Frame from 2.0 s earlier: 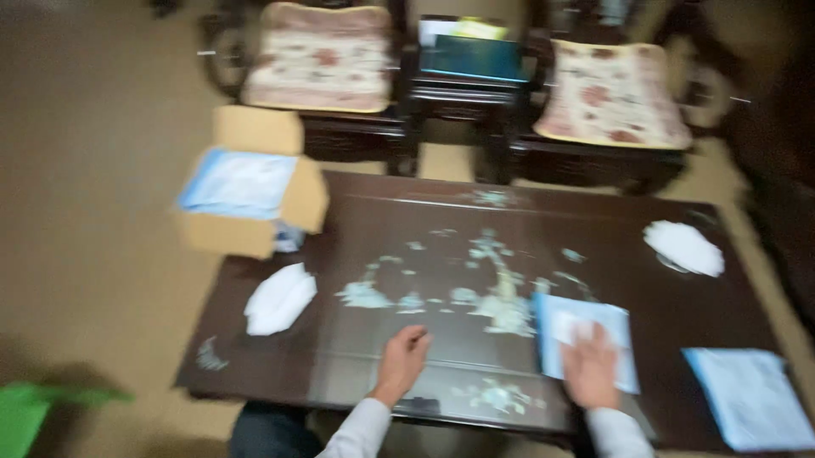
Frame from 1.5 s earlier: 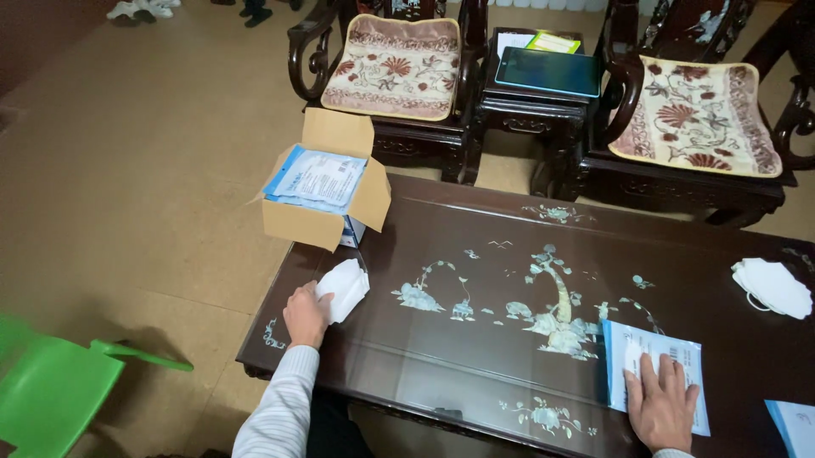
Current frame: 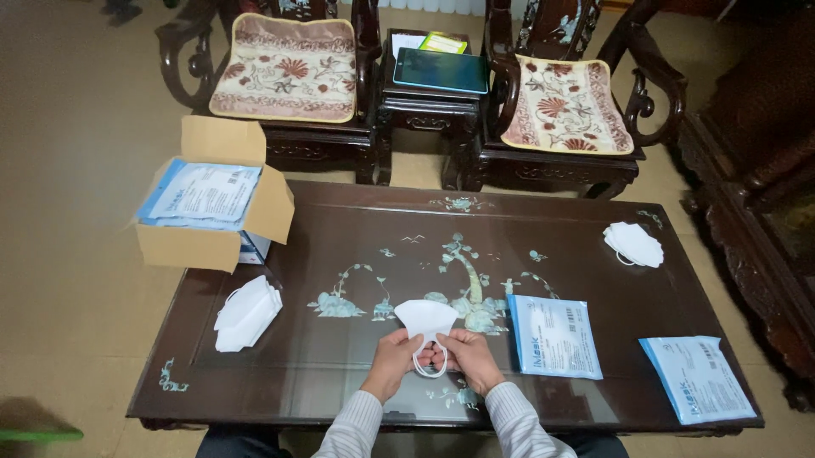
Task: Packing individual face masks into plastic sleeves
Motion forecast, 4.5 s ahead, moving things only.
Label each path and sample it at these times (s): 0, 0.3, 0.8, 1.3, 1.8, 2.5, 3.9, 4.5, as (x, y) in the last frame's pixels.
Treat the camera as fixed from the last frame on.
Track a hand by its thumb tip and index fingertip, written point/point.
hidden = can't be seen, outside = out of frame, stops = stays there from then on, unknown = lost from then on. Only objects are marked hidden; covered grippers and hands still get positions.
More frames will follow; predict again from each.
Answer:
blue and white plastic mask sleeve: (555, 337) (555, 337) (555, 337) (557, 333) (512, 325) (470, 339) stops
white folded face mask: (427, 321) (429, 342) (426, 338) (425, 340) (450, 351) (432, 346) (456, 328) hidden
left hand: (423, 337)/(425, 334) (422, 345)/(423, 338) (423, 331)/(424, 330) (420, 332)/(424, 329) (443, 342)/(451, 341) (431, 330)/(439, 337) (459, 338)/(462, 337) (407, 336)/(402, 327)
right hand: (435, 337)/(434, 342) (450, 335)/(436, 337) (443, 334)/(447, 330) (513, 337)/(537, 324) (486, 349)/(490, 351) (456, 353)/(456, 344) (470, 346)/(477, 318) (453, 350)/(470, 319)

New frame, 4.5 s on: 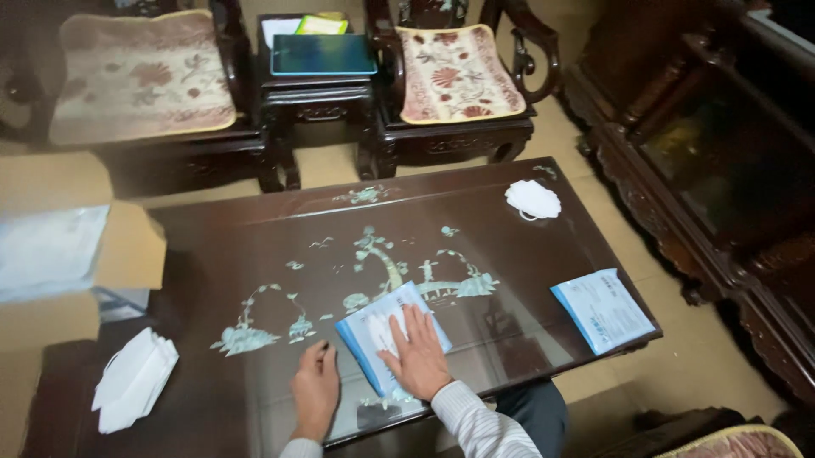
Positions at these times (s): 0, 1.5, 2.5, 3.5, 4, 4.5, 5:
blue and white plastic mask sleeve: (392, 338) (466, 302) (472, 305) stops
white folded face mask: (135, 379) (149, 354) (352, 327) (361, 355) (347, 349) stops
left hand: (330, 352)/(324, 343) (142, 376)/(143, 368) (346, 345)/(348, 347) (349, 360)/(351, 350) (339, 347)/(344, 341) stops
right hand: (379, 354)/(391, 316) (466, 310)/(485, 291) (356, 344)/(357, 347) (371, 342)/(366, 339) (412, 319)/(415, 305) (444, 322)/(458, 308) (449, 318)/(458, 321)

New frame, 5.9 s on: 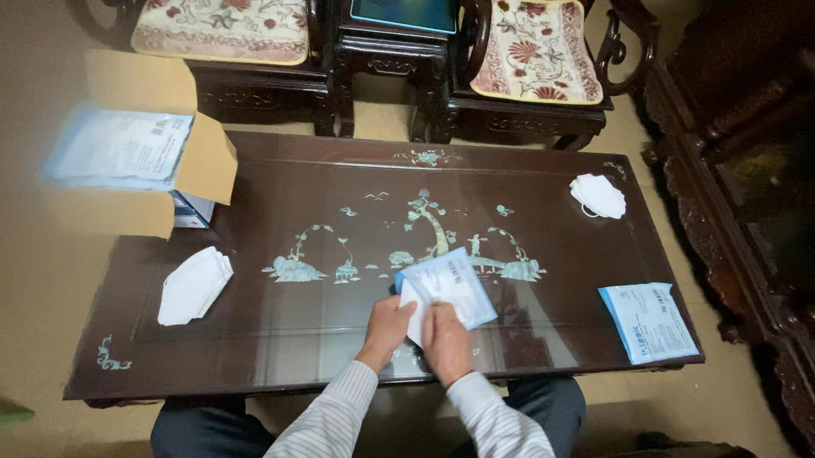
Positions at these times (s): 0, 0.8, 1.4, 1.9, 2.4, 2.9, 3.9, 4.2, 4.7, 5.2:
blue and white plastic mask sleeve: (447, 293) (438, 294) (441, 292) (438, 293) (483, 287) (523, 287) stops
white folded face mask: (414, 312) (421, 288) (426, 285) (425, 285) hidden hidden hidden hidden hidden hidden
white folded face mask: (194, 285) (194, 285) (194, 285) (194, 285) (194, 285) (196, 280) (379, 293) (383, 281) (385, 281) (382, 301)
left hand: (416, 304)/(415, 303) (441, 293)/(430, 290) (436, 298)/(427, 294) (422, 298)/(411, 303) (371, 298)/(369, 289) (192, 301)/(167, 292) (367, 285)/(362, 289) (384, 295)/(378, 296) (385, 299)/(384, 297) (349, 275)/(380, 277)
right hand: (427, 310)/(430, 313) (439, 300)/(450, 274) (436, 303)/(447, 277) (428, 305)/(439, 279) (476, 300)/(484, 275) (511, 292)/(522, 277) (393, 302)/(391, 302) (393, 291)/(394, 297) (396, 299)/(395, 299) (400, 296)/(403, 294)

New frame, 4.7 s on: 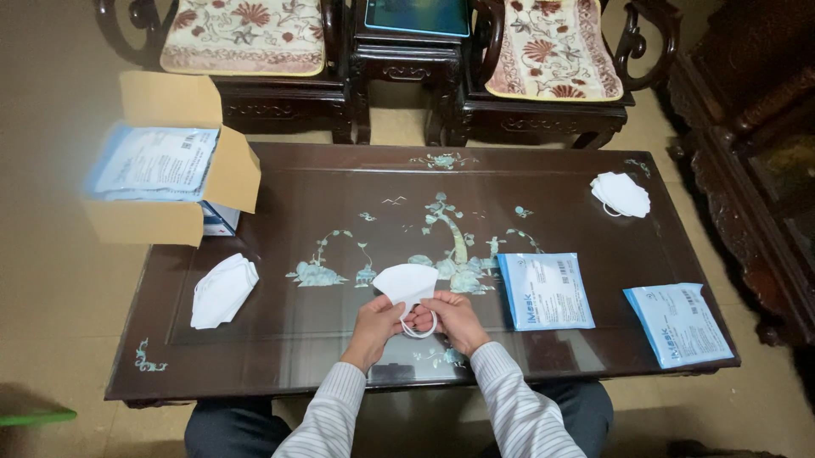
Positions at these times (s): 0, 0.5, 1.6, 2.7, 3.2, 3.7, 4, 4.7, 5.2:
blue and white plastic mask sleeve: (545, 291) (545, 291) (516, 288) (444, 301) (447, 300) (446, 300) (445, 300) (443, 306) (527, 290)
white folded face mask: (406, 284) (404, 304) (418, 307) (417, 300) (428, 294) (427, 295) (426, 295) hidden hidden
left hand: (407, 302)/(406, 300) (372, 279)/(402, 280) (414, 303)/(416, 301) (437, 292)/(427, 296) (437, 308)/(425, 314) (429, 311)/(426, 316) (431, 307)/(427, 308) (401, 302)/(391, 295) (395, 306)/(393, 300)
right hand: (418, 302)/(416, 301) (422, 299)/(424, 296) (490, 303)/(494, 301) (447, 302)/(457, 275) (444, 307)/(452, 278) (439, 308)/(448, 280) (437, 310)/(444, 282) (427, 312)/(441, 283) (515, 297)/(517, 275)

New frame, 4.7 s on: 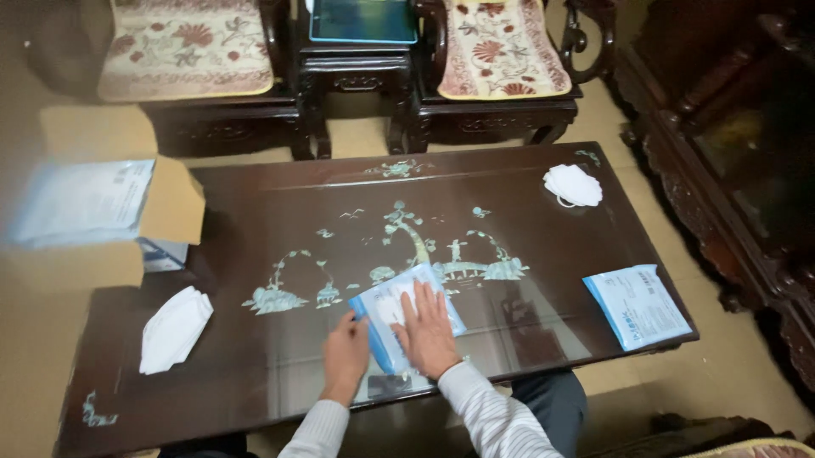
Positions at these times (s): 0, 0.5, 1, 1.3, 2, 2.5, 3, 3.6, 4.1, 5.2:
blue and white plastic mask sleeve: (406, 318) (490, 291) (494, 291) (494, 289) (492, 293) (492, 293) (492, 293) (492, 293) (496, 290) (401, 314)
white folded face mask: (174, 329) (174, 329) (177, 323) (177, 322) (365, 316) (378, 299) (384, 324) (374, 318) stops
left hand: (365, 318)/(356, 312) (360, 323)/(358, 317) (182, 349)/(158, 350) (183, 348)/(147, 343) (352, 316)/(346, 330) (373, 311)/(373, 316) (374, 331)/(376, 320) (371, 310)/(364, 309) (370, 313)/(369, 311) (374, 302)/(375, 311)
right hand: (392, 325)/(404, 294) (481, 299)/(481, 277) (484, 296)/(487, 272) (485, 293)/(488, 272) (390, 310)/(379, 304) (387, 315)/(386, 318) (402, 300)/(388, 312) (427, 296)/(431, 285) (465, 303)/(474, 296) (407, 312)/(415, 284)

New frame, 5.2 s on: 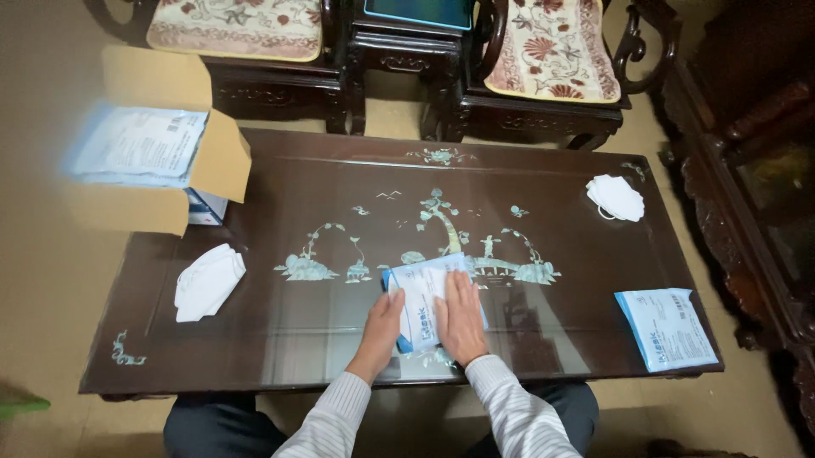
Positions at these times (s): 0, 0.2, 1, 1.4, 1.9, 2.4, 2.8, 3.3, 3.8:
blue and white plastic mask sleeve: (433, 302) (435, 302) (438, 299) (438, 300) (445, 299) (531, 292) stops
white folded face mask: (407, 302) (417, 294) (421, 291) (420, 293) hidden hidden hidden hidden hidden
white folded face mask: (209, 282) (209, 282) (209, 282) (209, 282) (209, 282) (209, 282) (213, 276) (213, 277) (338, 299)
left hand: (414, 285)/(409, 294) (436, 289)/(428, 291) (425, 300)/(421, 303) (417, 300)/(412, 304) (370, 295)/(364, 292) (381, 295)/(381, 291) (217, 303)/(191, 292) (216, 306)/(191, 298) (316, 305)/(313, 303)
right hand: (437, 300)/(448, 274) (438, 301)/(450, 274) (431, 305)/(443, 276) (428, 307)/(439, 278) (429, 306)/(443, 278) (518, 296)/(530, 272) (519, 290)/(531, 274) (520, 288)/(532, 272) (508, 283)/(515, 266)

